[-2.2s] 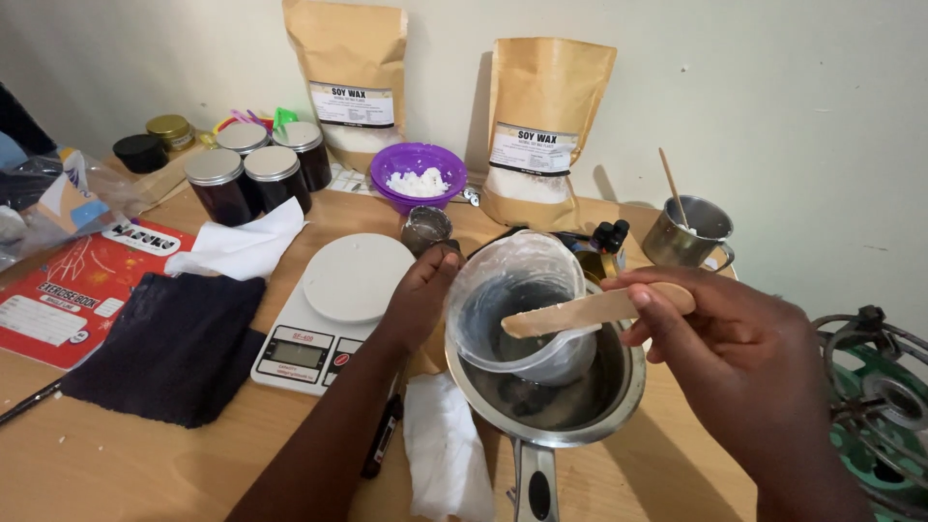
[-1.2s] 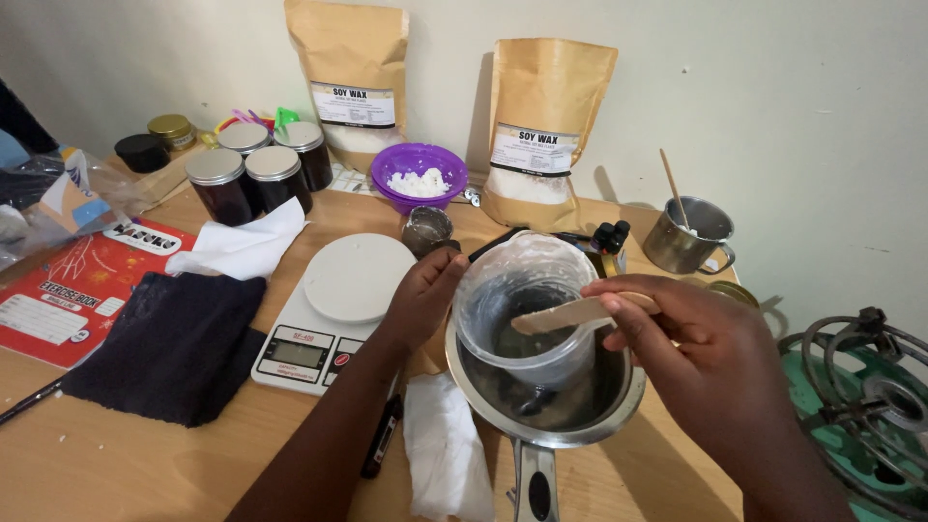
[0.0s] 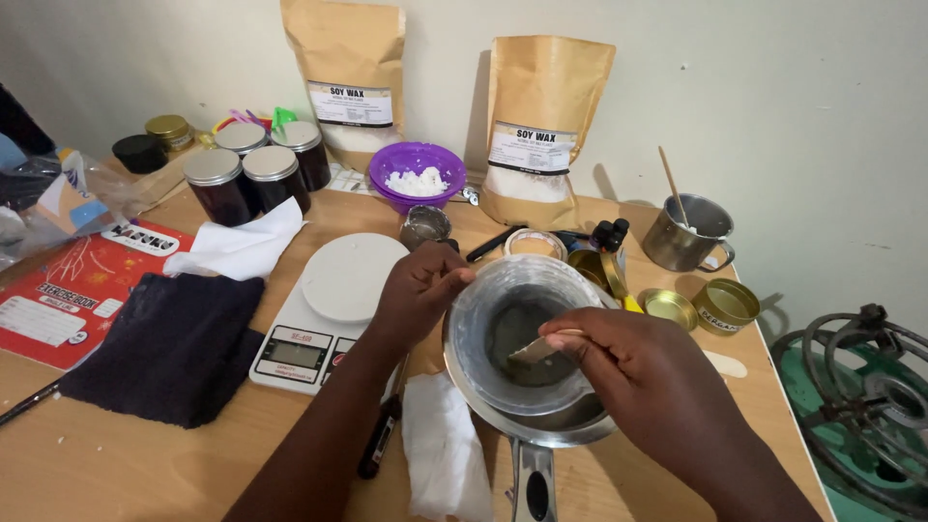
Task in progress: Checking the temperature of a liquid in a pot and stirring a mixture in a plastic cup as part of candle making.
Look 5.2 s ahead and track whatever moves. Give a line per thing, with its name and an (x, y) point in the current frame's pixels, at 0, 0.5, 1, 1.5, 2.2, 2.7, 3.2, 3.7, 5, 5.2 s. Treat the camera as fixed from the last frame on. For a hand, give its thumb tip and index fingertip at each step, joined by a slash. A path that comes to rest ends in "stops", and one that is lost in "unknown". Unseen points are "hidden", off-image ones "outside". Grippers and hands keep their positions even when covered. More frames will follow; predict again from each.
clear plastic measuring jug: (525, 335) (549, 345) (549, 337) (542, 336) (518, 332) (536, 340) (555, 351) (542, 336) (557, 343) (551, 337)
wide wooden stirring stick: (557, 341) (557, 342) (598, 326) (609, 324) (570, 309) (597, 314) (583, 314) (574, 323) (663, 301) (667, 291)
left hand: (474, 271)/(466, 287) (526, 255)/(489, 282) (577, 245)/(524, 245) (556, 245)/(520, 244) (486, 238)/(456, 270) (474, 261)/(464, 289) (476, 282)/(472, 315) (465, 284)/(466, 316) (502, 304)/(507, 309) (506, 308)/(505, 311)
right hand: (564, 337)/(540, 338) (570, 332)/(547, 328) (604, 313)/(583, 315) (621, 306)/(597, 303) (606, 311)/(578, 297) (634, 297)/(610, 296) (620, 302)/(600, 294) (612, 314)/(586, 300) (715, 269)/(719, 253) (689, 256)/(755, 212)

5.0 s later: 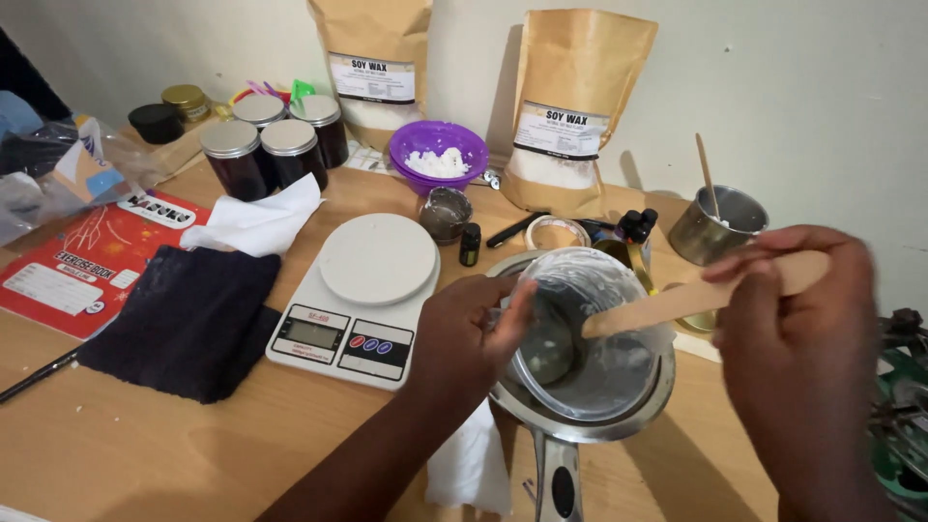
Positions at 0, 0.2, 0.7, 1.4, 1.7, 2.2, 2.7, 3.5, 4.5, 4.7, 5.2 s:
clear plastic measuring jug: (586, 334) (581, 328) (571, 321) (571, 321) (568, 319) (572, 321) (562, 319) (569, 317) (579, 333) stops
wide wooden stirring stick: (705, 294) (711, 284) (713, 242) (733, 261) (740, 261) (736, 265) (747, 264) (727, 258) (694, 260) (701, 260) (726, 267)
left hand: (530, 291)/(533, 297) (534, 295)/(532, 298) (514, 287)/(520, 293) (507, 286)/(525, 294) (511, 295)/(521, 277) (505, 290)/(516, 273) (496, 287)/(512, 276) (506, 287)/(518, 312) (503, 290)/(496, 338) (510, 292)/(492, 342) (516, 297)/(496, 344)
right hand: (766, 263)/(772, 246) (737, 248)/(819, 202) (751, 195)/(748, 183) (781, 210)/(772, 219) (806, 197)/(781, 221) (785, 204)/(777, 221) (807, 207)/(790, 215) (790, 201)/(752, 218) (747, 210)/(719, 225) (750, 205)/(712, 227) (779, 215)/(748, 233)

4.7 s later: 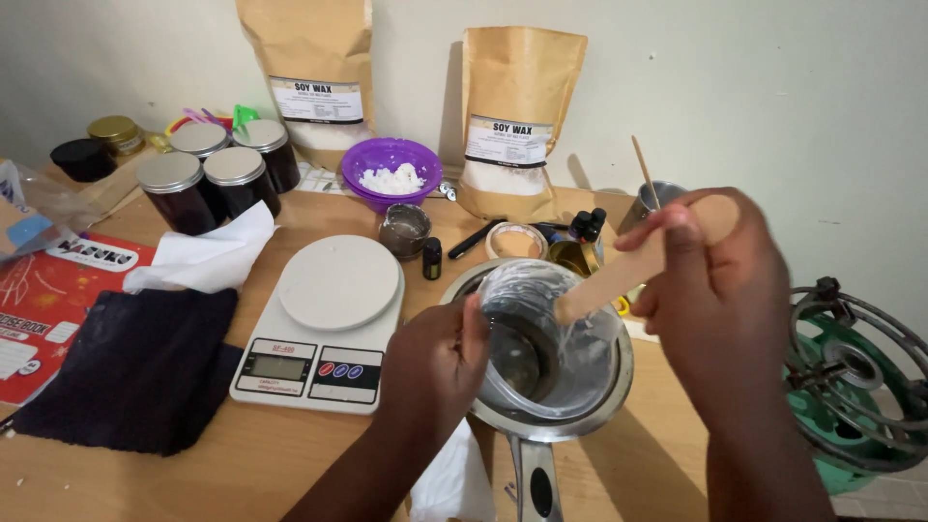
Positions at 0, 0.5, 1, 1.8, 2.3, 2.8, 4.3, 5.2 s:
wide wooden stirring stick: (645, 261) (668, 265) (662, 260) (657, 256) (670, 260) (641, 268) (639, 279) (619, 273)
right hand: (682, 208)/(652, 230) (707, 215)/(684, 233) (704, 205)/(681, 222) (695, 198)/(673, 215) (696, 207)/(674, 233) (659, 221)/(621, 262) (653, 238)/(623, 265) (626, 240)/(598, 265)

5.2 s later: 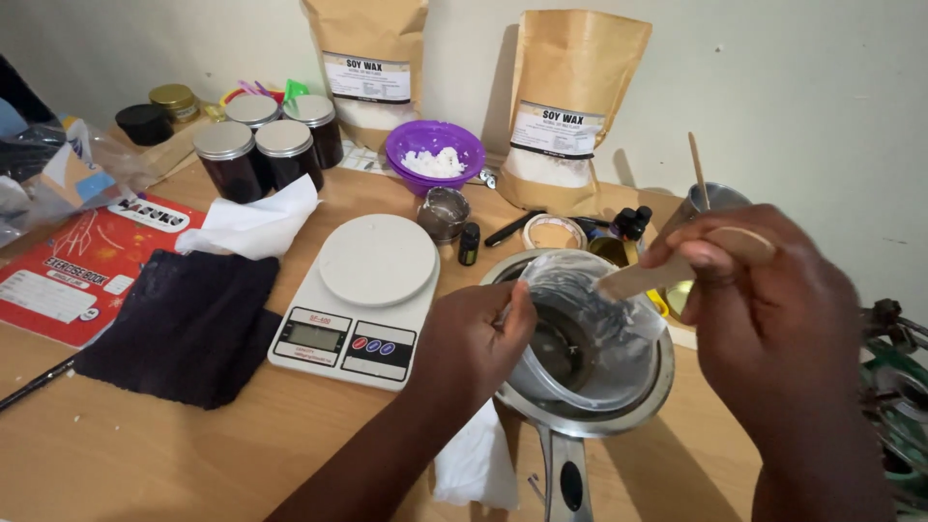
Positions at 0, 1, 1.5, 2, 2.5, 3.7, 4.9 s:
clear plastic measuring jug: (586, 332) (569, 310) (572, 313) (580, 312) (590, 346) stops
wide wooden stirring stick: (682, 268) (748, 262) (707, 265) (708, 265) (645, 290) (664, 262) (685, 274)
left hand: (523, 290)/(497, 338) (548, 209)/(521, 237) (540, 202)/(517, 226) (582, 238)/(554, 246) (551, 270)/(561, 267) (534, 280)/(506, 322) (527, 276)/(501, 324)
right hand: (694, 234)/(658, 259) (782, 211)/(757, 235) (739, 216)/(701, 241) (732, 218)/(689, 252) (648, 275)/(621, 296) (712, 209)/(670, 234) (731, 212)/(693, 241)

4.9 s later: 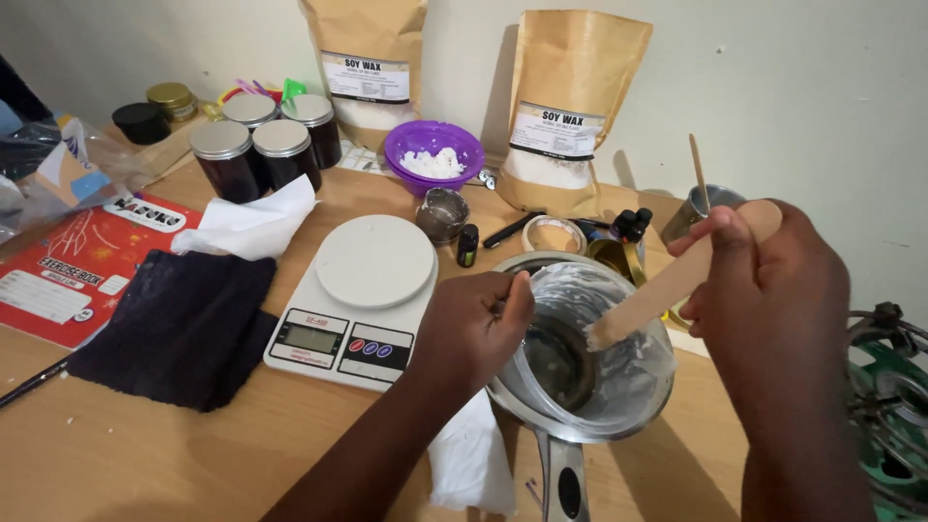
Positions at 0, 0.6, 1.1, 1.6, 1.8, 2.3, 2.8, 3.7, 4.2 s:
wide wooden stirring stick: (684, 277) (662, 265) (692, 272) (662, 264) (649, 260) (592, 244) (660, 253) (654, 300) (619, 270)
left hand: (524, 279)/(498, 327) (530, 282)/(494, 325) (526, 280)/(489, 326) (533, 284)/(494, 328) (530, 284)/(496, 329) (524, 276)/(476, 313) (512, 269)/(474, 313) (531, 285)/(492, 331) (522, 280)/(479, 313)
right hand: (731, 214)/(692, 243) (706, 206)/(668, 237) (744, 207)/(695, 244) (697, 203)/(666, 233) (683, 200)/(659, 230) (597, 200)/(576, 229) (693, 186)/(668, 213) (817, 172)/(754, 212) (767, 138)/(705, 183)

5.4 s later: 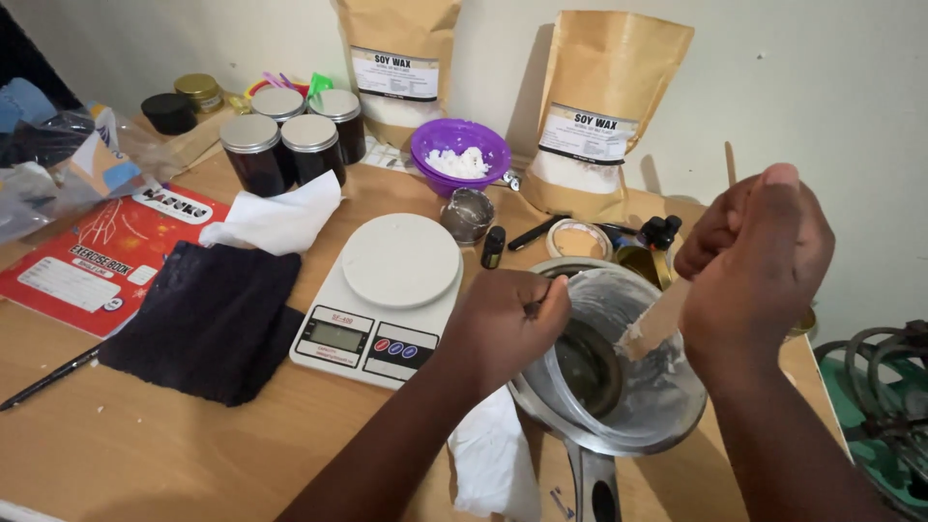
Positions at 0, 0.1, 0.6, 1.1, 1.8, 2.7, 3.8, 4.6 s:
clear plastic measuring jug: (621, 358) (620, 361) (610, 356) (608, 359) (610, 343) (628, 361) (602, 353) (618, 360)
wide wooden stirring stick: (664, 316) (657, 308) (604, 279) (568, 314) (624, 289) (715, 281) (628, 342) (647, 346)
left hand: (562, 284)/(518, 318) (562, 287)/(517, 318) (555, 284)/(510, 306) (558, 279)/(515, 312) (551, 277)/(509, 311) (568, 295)/(534, 347) (554, 287)/(513, 329) (558, 293)/(525, 340)
right hand: (776, 180)/(744, 235) (786, 183)/(746, 242) (698, 187)/(667, 236) (681, 233)/(652, 292) (730, 186)/(697, 229) (839, 174)/(801, 207) (635, 352)/(625, 362) (685, 303)/(657, 335)

